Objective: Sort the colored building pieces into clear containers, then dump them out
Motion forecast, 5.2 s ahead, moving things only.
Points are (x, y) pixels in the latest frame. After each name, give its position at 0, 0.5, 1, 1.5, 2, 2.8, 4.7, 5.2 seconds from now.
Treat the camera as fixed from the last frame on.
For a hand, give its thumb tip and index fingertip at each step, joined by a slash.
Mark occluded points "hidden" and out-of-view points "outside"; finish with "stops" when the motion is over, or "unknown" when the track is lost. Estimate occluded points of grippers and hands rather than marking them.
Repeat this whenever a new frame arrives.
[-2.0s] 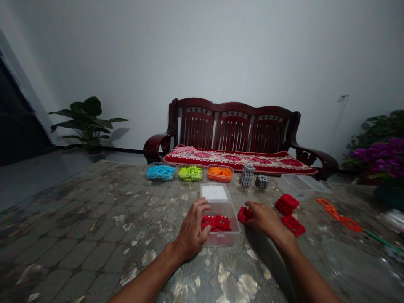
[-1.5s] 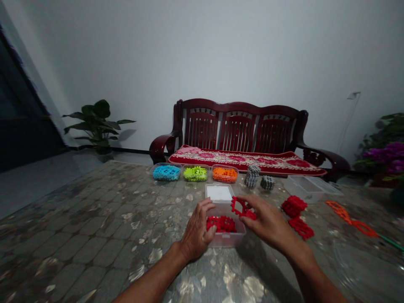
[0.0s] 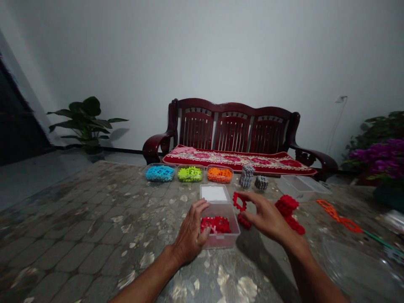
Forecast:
red building piece: (239, 202) (220, 223) (220, 223) hidden hidden hidden hidden hidden
red building piece: hidden (244, 218) (244, 217) (236, 204) (222, 222) hidden hidden hidden
small pile of red building pieces: (295, 226) (295, 226) (295, 226) (295, 226) (295, 226) (295, 226) (295, 226) (286, 224)
right hand: (245, 212)/(238, 194) (246, 212)/(235, 199) (253, 225)/(244, 211) (243, 213)/(234, 197) (231, 214)/(222, 204) (250, 221)/(245, 206) unknown

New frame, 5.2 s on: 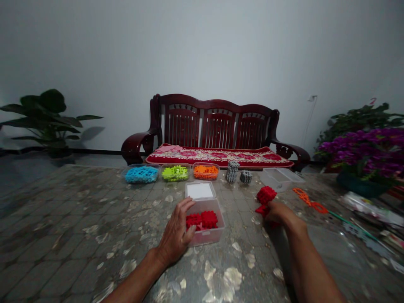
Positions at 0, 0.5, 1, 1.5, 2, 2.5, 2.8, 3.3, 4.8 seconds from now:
small pile of red building pieces: (266, 214) (238, 211) (238, 212) (238, 213) (238, 214) hidden hidden hidden hidden
red building piece: hidden hidden (230, 204) (208, 215) hidden hidden hidden hidden hidden
red building piece: hidden hidden hidden hidden (229, 204) (228, 206) (228, 200) (203, 211) hidden
red building piece: hidden hidden hidden hidden hidden hidden hidden (246, 219) (210, 216)
right hand: (270, 221)/(265, 215) (242, 206)/(239, 199) (234, 207)/(231, 199) (213, 217)/(206, 208) (234, 203)/(229, 198) (232, 207)/(230, 204) (232, 202)/(228, 194) (210, 214)/(202, 205) (217, 220)/(208, 216)

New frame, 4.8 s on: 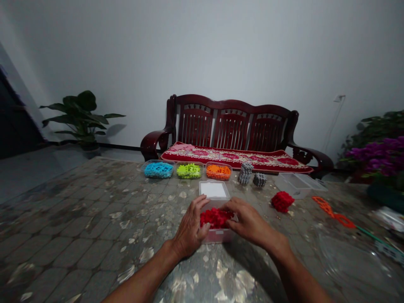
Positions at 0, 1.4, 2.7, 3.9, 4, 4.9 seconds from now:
stack of red building pieces: (282, 201) (283, 201) hidden (244, 206) stops
right hand: (231, 221)/(221, 215) (271, 204)/(294, 199) unknown

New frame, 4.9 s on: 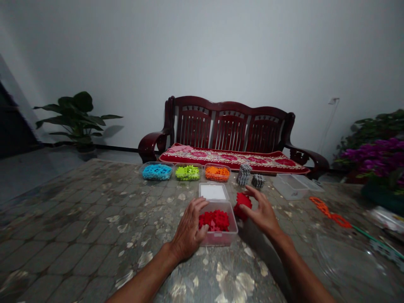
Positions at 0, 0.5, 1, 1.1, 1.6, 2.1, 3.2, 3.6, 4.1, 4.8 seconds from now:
red building piece: (244, 200) (218, 218) hidden hidden hidden hidden hidden hidden hidden hidden
red building piece: hidden hidden (245, 203) (245, 203) (231, 206) hidden hidden hidden hidden hidden
right hand: (241, 206)/(243, 188) (221, 210)/(217, 194) (247, 211)/(243, 192) (247, 210)/(243, 193) (236, 214)/(232, 190) (232, 206)/(226, 198) (235, 223)/(226, 202) (229, 218)/(219, 213) (221, 225)/(205, 220) (247, 210)/(242, 197)

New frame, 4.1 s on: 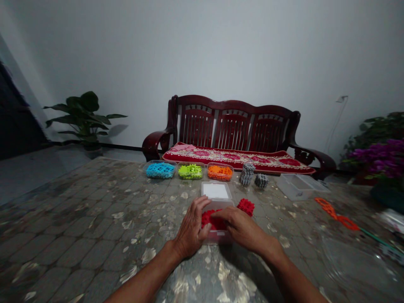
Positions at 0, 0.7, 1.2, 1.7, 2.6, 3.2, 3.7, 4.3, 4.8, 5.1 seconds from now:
red building piece: (246, 205) (246, 204) (248, 200) (221, 216) hidden hidden hidden hidden hidden hidden
red building piece: hidden hidden hidden hidden (245, 203) (225, 213) (225, 213) hidden hidden hidden
red building piece: hidden hidden hidden hidden hidden hidden (245, 207) (233, 200) (220, 216) hidden
right hand: (223, 223)/(207, 219) (249, 210)/(245, 196) (249, 207)/(246, 191) (224, 218)/(214, 202) (246, 208)/(243, 193) (239, 213)/(230, 198) (249, 213)/(246, 199) (240, 210)/(233, 194) (224, 217)/(216, 218) (239, 205)/(234, 197)

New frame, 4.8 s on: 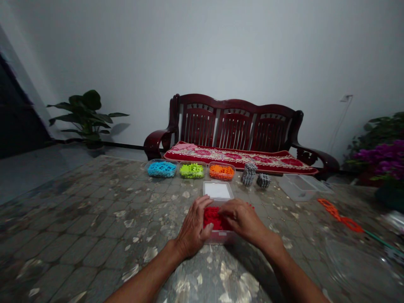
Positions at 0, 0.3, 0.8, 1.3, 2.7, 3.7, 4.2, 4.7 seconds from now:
red building piece: hidden hidden (246, 207) (224, 216) hidden hidden hidden hidden
red building piece: hidden hidden hidden hidden (244, 209) (234, 208) hidden hidden
right hand: (226, 217)/(218, 218) (241, 205)/(236, 197) (249, 213)/(246, 202) (225, 228)/(216, 211) (246, 219)/(241, 203) (240, 217)/(229, 198) (249, 211)/(244, 199) (251, 213)/(247, 204)

